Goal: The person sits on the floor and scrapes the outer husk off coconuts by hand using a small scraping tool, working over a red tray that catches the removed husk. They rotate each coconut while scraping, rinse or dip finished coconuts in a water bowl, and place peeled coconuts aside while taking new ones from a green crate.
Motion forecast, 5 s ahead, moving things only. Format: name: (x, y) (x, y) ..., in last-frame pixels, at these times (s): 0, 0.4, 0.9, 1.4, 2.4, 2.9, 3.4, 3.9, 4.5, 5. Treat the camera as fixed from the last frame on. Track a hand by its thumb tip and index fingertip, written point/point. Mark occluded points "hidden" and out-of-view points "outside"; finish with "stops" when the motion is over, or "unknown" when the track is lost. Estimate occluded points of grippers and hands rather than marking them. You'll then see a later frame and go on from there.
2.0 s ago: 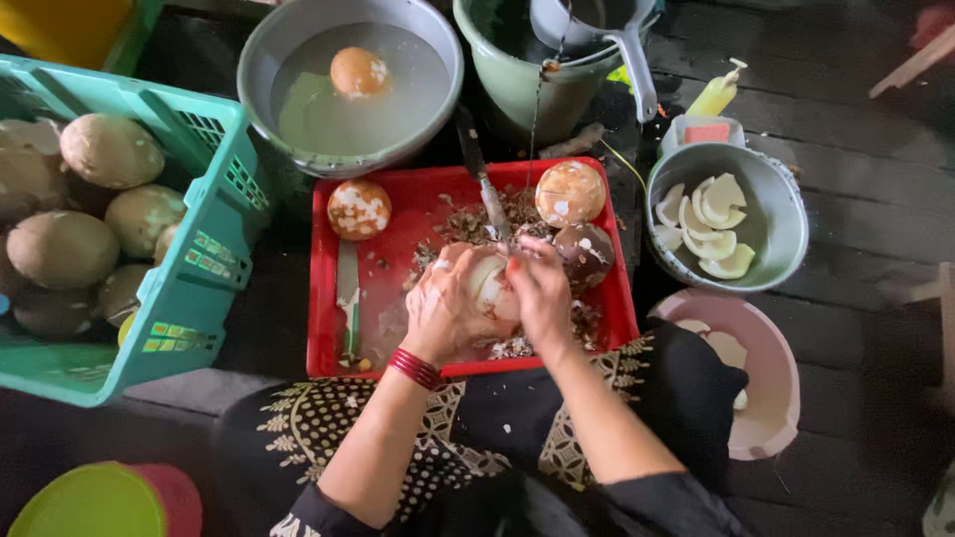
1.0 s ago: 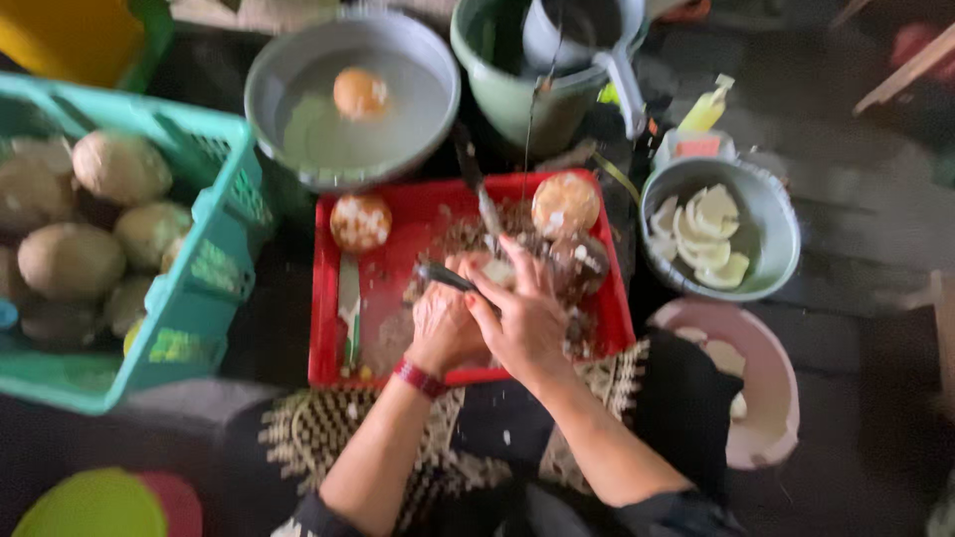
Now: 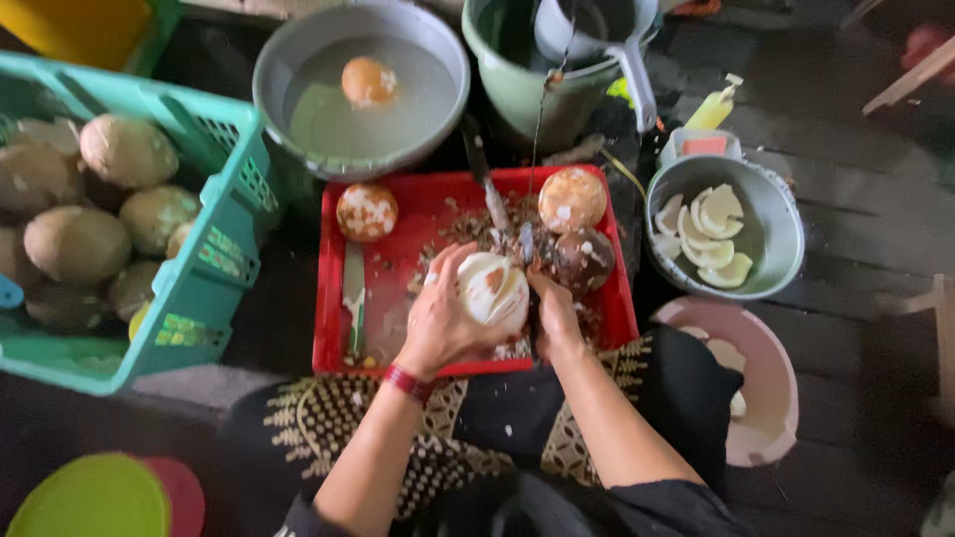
small dark scraping tool: (527, 251) (520, 249) (510, 248) (516, 248) (526, 248) (536, 240) (520, 242) (460, 269) (509, 241) (500, 242)
left hand: (507, 331)/(463, 248) (515, 328)/(494, 254) (508, 334)/(491, 263) (509, 330)/(495, 259) (498, 350)/(439, 266) (491, 353)/(450, 255) (510, 334)/(458, 243) (512, 292)/(497, 245) (508, 330)/(492, 260) (515, 326)/(488, 248)
right hand: (535, 270)/(515, 271) (509, 280)/(506, 259) (502, 276)/(506, 266) (505, 280)/(504, 255) (540, 265)/(530, 266) (544, 257)/(529, 256) (527, 267)/(519, 262) (505, 278)/(501, 264) (508, 259)/(497, 257) (507, 262)/(508, 253)

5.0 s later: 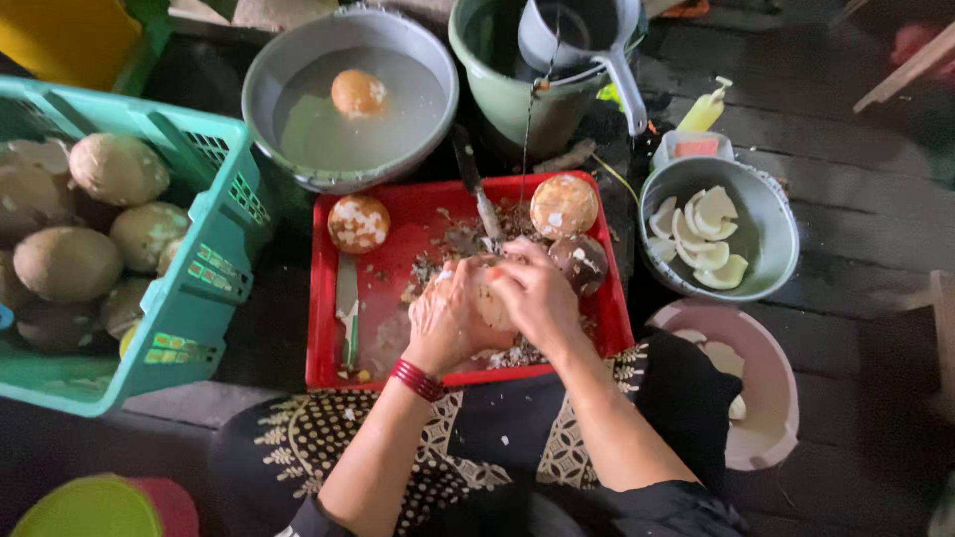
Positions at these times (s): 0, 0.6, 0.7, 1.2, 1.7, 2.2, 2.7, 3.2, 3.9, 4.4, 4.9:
white peeled coconut: (483, 301) (479, 304) (479, 303) (481, 302) (482, 302) (481, 302) (482, 301) (487, 300) (451, 299) (430, 297) (436, 283)
small dark scraping tool: (494, 251) (522, 254) (516, 254) (512, 248) (449, 295) (493, 255) (496, 254) (498, 253) (523, 276) (591, 315) (601, 320)
left hand: (509, 336)/(481, 257) (492, 359)/(456, 268) (501, 347)/(458, 261) (503, 337)/(480, 266) (504, 317)/(484, 252) (498, 340)/(483, 269) (509, 302)/(483, 259) (512, 327)/(480, 260) (415, 305)/(421, 263) (364, 280)/(412, 256) (374, 278)/(420, 252)
right hand: (501, 271)/(502, 261) (533, 268)/(515, 266) (526, 272)/(507, 271) (509, 282)/(496, 271) (496, 292)/(497, 274) (505, 276)/(505, 270) (502, 285)/(501, 269) (494, 285)/(490, 278) (543, 270)/(525, 277) (554, 288)/(557, 280) (509, 250)/(508, 245)

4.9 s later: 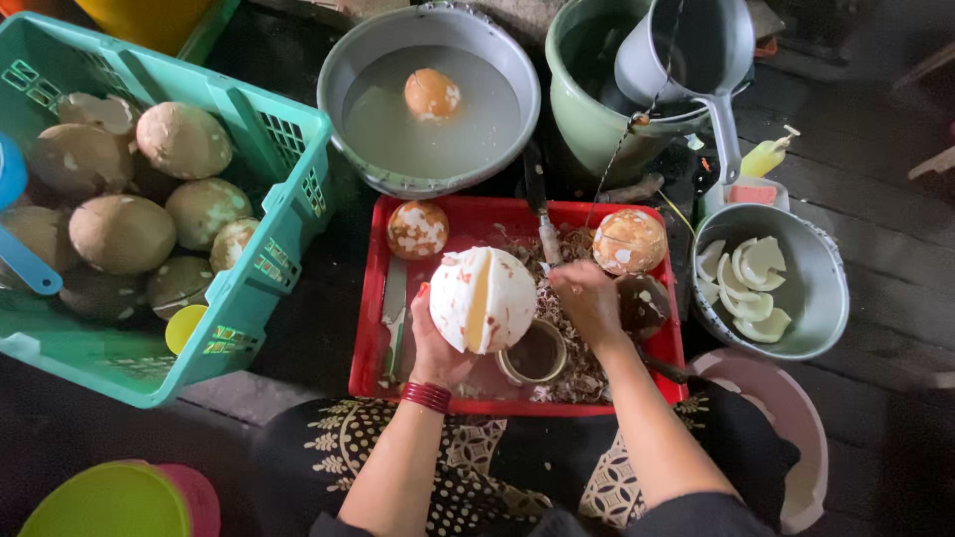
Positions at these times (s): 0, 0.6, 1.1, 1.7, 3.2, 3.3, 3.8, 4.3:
white peeled coconut: (482, 300) (471, 281) (453, 296) (463, 299) (459, 298) (466, 300) (470, 305) (485, 312)
large knife with metal handle: (542, 212) (568, 220) (505, 281) (490, 287) (486, 304) (479, 291) (481, 288) (533, 265)
left hand: (421, 288)/(469, 266) (416, 283)/(461, 258) (396, 279)/(455, 266) (409, 280)/(456, 265) (422, 303)/(428, 264) (436, 306)/(432, 257) (443, 306)/(435, 263) (425, 294)/(468, 277)
right hand: (555, 274)/(554, 268) (565, 267)/(572, 245) (541, 358)/(541, 330) (535, 365)/(532, 341) (525, 361)/(529, 341) (515, 358)/(526, 342) (523, 351)/(537, 335) (549, 360)/(545, 281)

